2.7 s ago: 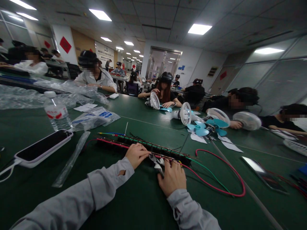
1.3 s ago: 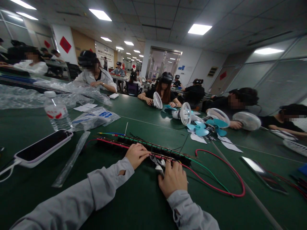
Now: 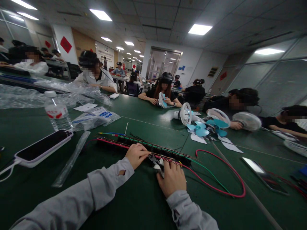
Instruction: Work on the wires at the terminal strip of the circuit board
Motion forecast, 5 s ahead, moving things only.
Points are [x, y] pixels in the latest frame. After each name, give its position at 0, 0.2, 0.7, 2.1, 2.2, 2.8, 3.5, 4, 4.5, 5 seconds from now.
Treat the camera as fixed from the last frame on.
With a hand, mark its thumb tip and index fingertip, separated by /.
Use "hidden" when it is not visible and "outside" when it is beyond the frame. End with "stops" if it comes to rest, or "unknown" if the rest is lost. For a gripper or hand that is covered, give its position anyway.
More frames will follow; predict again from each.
right hand: [160, 171]/[164, 160] [161, 171]/[165, 159] [160, 171]/[165, 159] [161, 171]/[165, 160] [160, 171]/[165, 160] [164, 169]/[164, 160] [158, 170]/[165, 160] [161, 171]/[165, 159] [160, 171]/[164, 164] [160, 173]/[163, 169]

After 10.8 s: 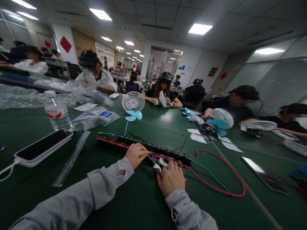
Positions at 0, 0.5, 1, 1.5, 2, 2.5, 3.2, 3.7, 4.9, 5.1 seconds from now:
right hand: [159, 172]/[163, 169] [159, 171]/[163, 170] [159, 171]/[163, 171] [159, 172]/[162, 173] [159, 171]/[162, 174] [159, 171]/[162, 175] [160, 172]/[162, 175] [159, 173]/[163, 170] stops

